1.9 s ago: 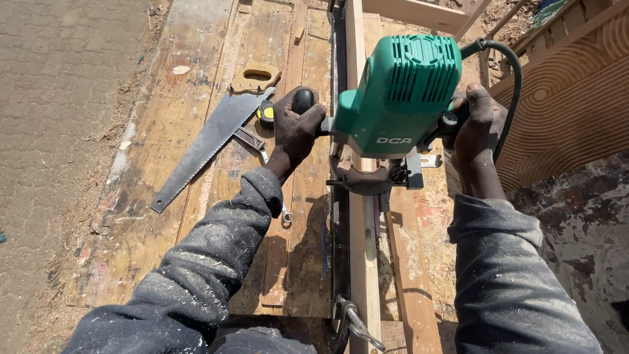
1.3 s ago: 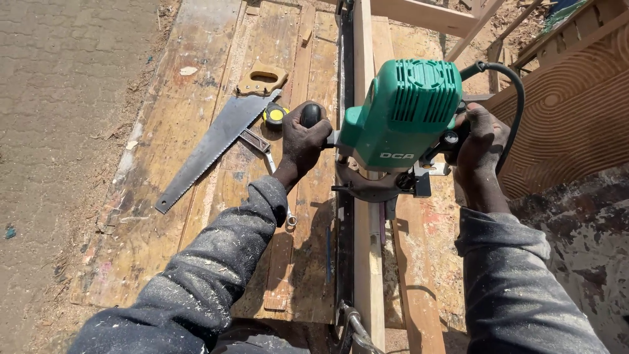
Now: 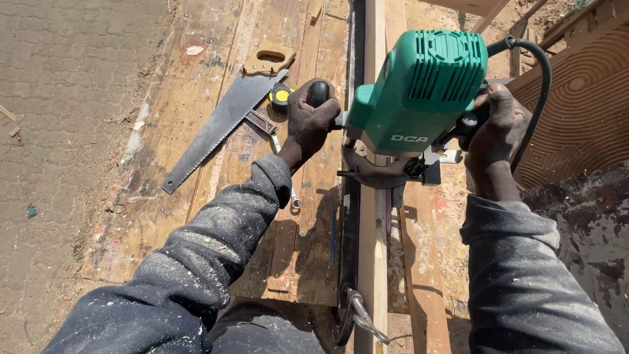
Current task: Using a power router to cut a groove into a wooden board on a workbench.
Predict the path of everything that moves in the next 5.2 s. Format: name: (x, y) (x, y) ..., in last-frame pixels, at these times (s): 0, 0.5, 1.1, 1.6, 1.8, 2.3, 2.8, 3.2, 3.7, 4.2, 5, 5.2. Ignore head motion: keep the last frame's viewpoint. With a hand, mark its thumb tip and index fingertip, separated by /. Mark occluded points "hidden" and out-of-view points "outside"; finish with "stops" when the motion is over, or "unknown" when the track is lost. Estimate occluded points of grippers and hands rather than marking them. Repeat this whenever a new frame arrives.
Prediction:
green DCA plunge router: (418, 110) (410, 105) (411, 94) (412, 87) (419, 84) (417, 77) (412, 76) (419, 75) (421, 73) (433, 69) (424, 62) (417, 64)
left hand: (338, 100)/(332, 103) (334, 104)/(330, 104) (337, 95)/(333, 96) (336, 90)/(331, 91) (338, 81)/(330, 86) (343, 67)/(334, 70) (340, 45)/(334, 61) (342, 44)/(337, 59) (342, 46)/(335, 63) (354, 44)/(349, 59) (345, 40)/(337, 57) (341, 45)/(336, 59)
right hand: (499, 85)/(475, 107) (482, 89)/(458, 109) (487, 80)/(462, 102) (483, 74)/(461, 91) (498, 65)/(475, 87) (486, 64)/(485, 75) (491, 58)/(483, 76) (491, 52)/(481, 75) (488, 58)/(478, 73) (495, 60)/(488, 76) (490, 48)/(481, 66) (484, 52)/(473, 66)

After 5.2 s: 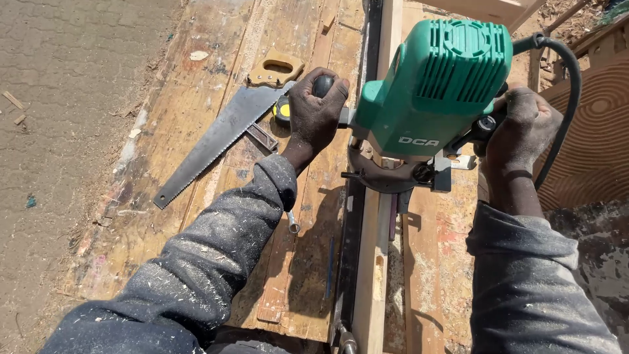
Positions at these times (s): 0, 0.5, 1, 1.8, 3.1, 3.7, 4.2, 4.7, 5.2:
green DCA plunge router: (430, 108) (439, 110) (429, 114) (436, 103) (430, 114) (425, 136) (427, 133) (435, 131) (435, 124)
left hand: (346, 82)/(339, 97) (353, 80)/(344, 94) (346, 87)/(338, 100) (347, 85)/(336, 99) (346, 91)/(338, 102) (336, 94)/(333, 117) (327, 93)/(340, 108) (343, 85)/(341, 109) (344, 84)/(342, 104)
right hand: (508, 99)/(494, 114) (518, 99)/(507, 115) (507, 99)/(492, 117) (517, 90)/(502, 116) (521, 100)/(506, 125) (518, 116)/(501, 133) (517, 119)/(509, 136) (524, 118)/(507, 137) (520, 111)/(510, 124)

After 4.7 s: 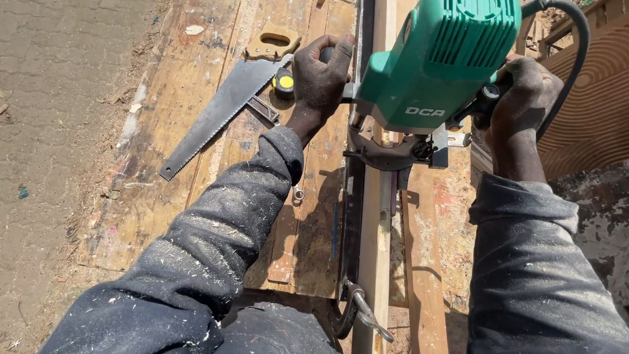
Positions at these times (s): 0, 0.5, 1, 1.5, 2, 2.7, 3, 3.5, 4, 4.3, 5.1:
green DCA plunge router: (435, 81) (435, 75) (426, 78) (423, 80) (421, 72) (432, 61) (437, 50) (435, 49) (421, 60) (432, 44) (432, 65)
left hand: (351, 37)/(348, 63) (351, 37)/(349, 59) (349, 45)/(347, 63) (349, 47)/(347, 63) (348, 40)/(347, 55) (353, 26)/(352, 45) (354, 22)/(353, 39) (355, 13)/(354, 31) (349, 24)/(348, 41) (351, 9)/(350, 27) (349, 31)/(347, 49)
right hand: (516, 66)/(500, 85) (512, 61)/(503, 74) (499, 62)/(480, 79) (495, 63)/(477, 80) (494, 56)/(478, 71) (504, 43)/(489, 60) (505, 41)/(491, 58) (513, 30)/(498, 51) (495, 35)/(477, 56) (514, 23)/(496, 46) (521, 44)/(502, 65)

